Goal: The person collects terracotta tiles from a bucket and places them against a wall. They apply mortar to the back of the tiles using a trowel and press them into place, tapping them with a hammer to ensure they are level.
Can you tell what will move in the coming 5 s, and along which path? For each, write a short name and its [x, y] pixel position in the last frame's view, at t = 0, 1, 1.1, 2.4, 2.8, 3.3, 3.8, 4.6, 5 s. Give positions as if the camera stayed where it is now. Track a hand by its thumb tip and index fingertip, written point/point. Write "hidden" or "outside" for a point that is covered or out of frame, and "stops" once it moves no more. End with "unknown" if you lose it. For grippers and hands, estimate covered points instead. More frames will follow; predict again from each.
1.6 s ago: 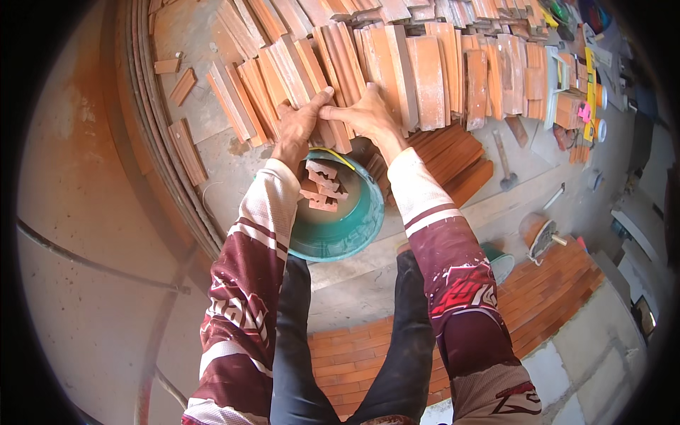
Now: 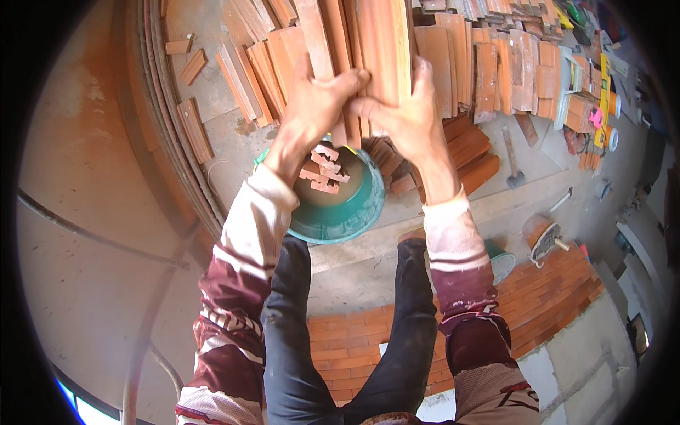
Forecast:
thick bundle of terracotta tiles: [356, 62] [322, 212] [322, 211] [312, 188] [316, 184] stops
bundle of dusty whitish terracotta tiles: hidden [310, 72] [310, 72] [310, 72] [310, 72] [310, 72] [310, 72] [314, 85] [307, 83]
left hand: [365, 79]/[337, 70] [321, 199]/[314, 210] [317, 190]/[317, 204] [298, 200]/[293, 202] [287, 202]/[279, 202] [272, 232]/[265, 231] [270, 255]/[268, 253] [257, 263]/[258, 262] [259, 261]/[261, 258]
right hand: [356, 102]/[398, 63] [323, 213]/[320, 213] [321, 208]/[318, 209] [335, 183]/[330, 188] [350, 161]/[361, 160] [344, 101]/[364, 68] [280, 93]/[296, 47] [282, 70]/[287, 43] [271, 73]/[290, 35]

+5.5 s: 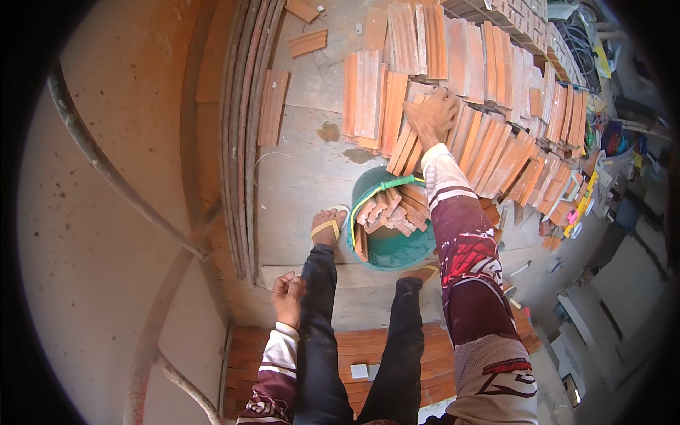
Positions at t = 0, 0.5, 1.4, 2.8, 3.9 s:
bundle of dusty whitish terracotta tiles: [416, 134] [420, 131] [426, 135] [419, 266] [381, 247]
left hand: [296, 278]/[294, 276] [300, 279]/[299, 276] [305, 287]/[304, 284] [356, 244]/[342, 248] [347, 233]/[341, 239]
right hand: [412, 103]/[437, 92] [415, 103]/[438, 92] [430, 122]/[443, 101] [423, 282]/[447, 270] [365, 261]/[385, 249]

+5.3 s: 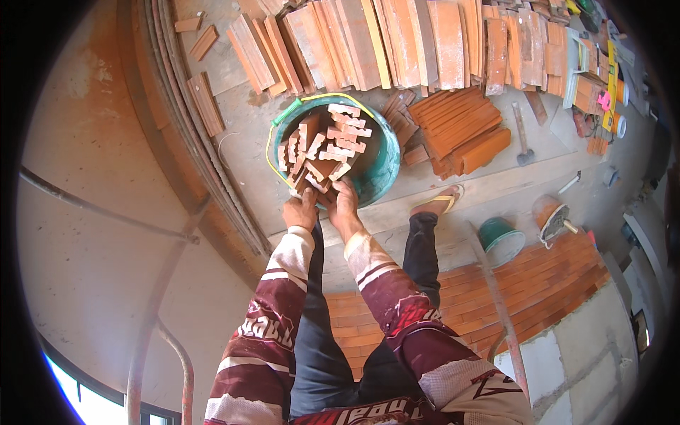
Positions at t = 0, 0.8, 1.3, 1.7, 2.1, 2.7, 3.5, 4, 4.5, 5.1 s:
bundle of dusty whitish terracotta tiles: [327, 178] [354, 177] [359, 175] [348, 183] [340, 182] [333, 178] [322, 181] stops
left hand: [311, 186]/[309, 198] [308, 184]/[298, 197] [310, 187]/[291, 183] [356, 190]/[326, 194] [325, 190]/[311, 195] [320, 184]/[331, 185] [300, 176]/[308, 174] [308, 197]/[317, 204] [310, 213]/[317, 215] [305, 236]/[312, 234]
right hand: [337, 178]/[338, 170] [361, 180]/[362, 176] [362, 170]/[367, 158] [360, 190]/[354, 187] [344, 183]/[343, 181] [335, 183]/[343, 174] [377, 148]/[394, 128] [387, 155]/[395, 149] [388, 115]/[404, 101] [381, 83]/[395, 74]

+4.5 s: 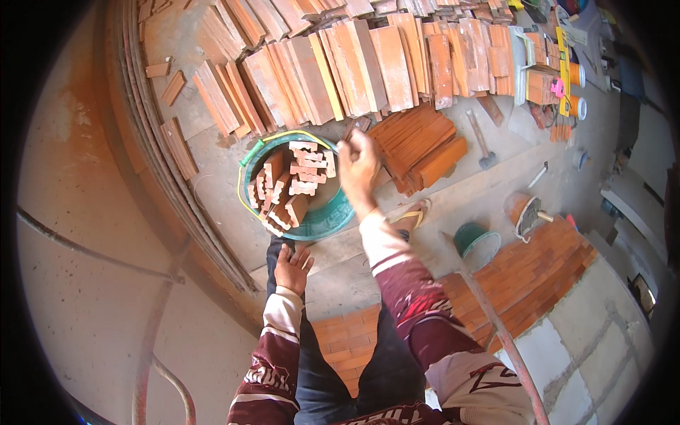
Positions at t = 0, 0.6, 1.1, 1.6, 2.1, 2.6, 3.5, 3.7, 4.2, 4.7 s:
yellowish terracotta tile: [326, 76] [326, 76] [333, 75] [356, 236] [324, 203] [318, 196] stops
small bundle of terracotta tiles: [308, 81] [308, 81] [308, 81] [308, 81] [308, 81] [308, 81] [315, 79] [321, 72] [291, 76] [288, 76]
left hand: [284, 244]/[292, 246] [282, 266]/[289, 264] [284, 260]/[292, 258] [302, 254]/[309, 253] [301, 258]/[307, 256] [292, 263]/[299, 260] [282, 275]/[290, 272] [285, 275]/[291, 272] [289, 275]/[295, 274] [283, 276]/[287, 274]
right hand: [342, 144]/[356, 129] [334, 113]/[347, 103] [345, 111]/[352, 111] [382, 258]/[382, 253] [322, 197]/[324, 206] [313, 127]/[329, 111] [294, 71]/[321, 45] [299, 69]/[326, 45] [274, 72]/[298, 41] [283, 76]/[302, 46]

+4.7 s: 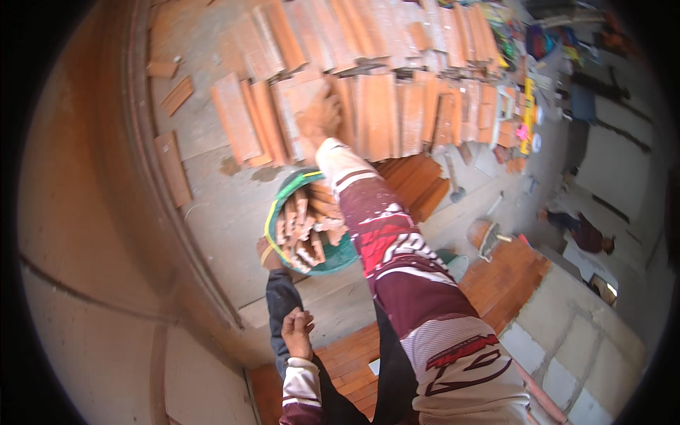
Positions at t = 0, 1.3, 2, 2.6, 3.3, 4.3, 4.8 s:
small bundle of terracotta tiles: [311, 110] [338, 260] [340, 250] [336, 249] [335, 231] hidden hidden
left hand: [299, 313]/[300, 310] [343, 255]/[336, 265] [333, 245]/[317, 247] [311, 249]/[306, 247] [330, 265]/[318, 244] [413, 274]/[390, 248] [333, 327]/[293, 294]
right hand: [305, 110]/[331, 83] [338, 236]/[331, 244] [339, 240]/[329, 242] [333, 242]/[335, 249] [349, 254]/[349, 246] [440, 298]/[410, 268] [398, 309]/[406, 287]

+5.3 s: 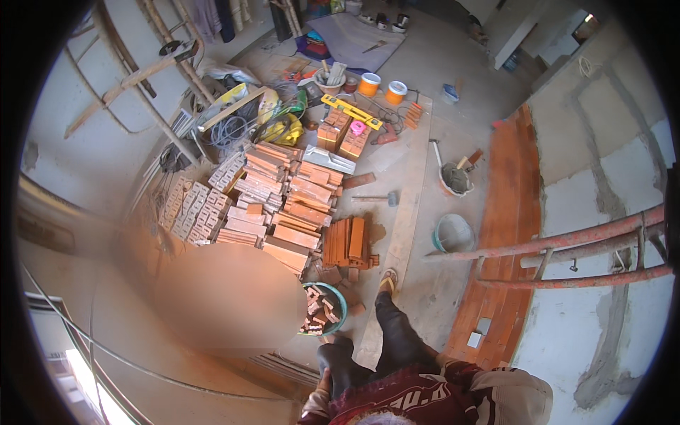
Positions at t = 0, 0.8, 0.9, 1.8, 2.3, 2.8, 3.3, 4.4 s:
left hand: [326, 370]/[326, 370] [329, 348]/[329, 352] [336, 330]/[333, 332] [362, 290]/[357, 289] [361, 241]/[353, 245] [354, 180]/[350, 180] [373, 209]/[372, 215] [399, 210]/[400, 221]
right hand: [416, 339]/[406, 352] [456, 322]/[465, 327] [464, 325]/[469, 330] [466, 332]/[463, 340] [465, 301]/[461, 310] [469, 240]/[459, 253] [450, 155]/[451, 163] [431, 133]/[426, 133]

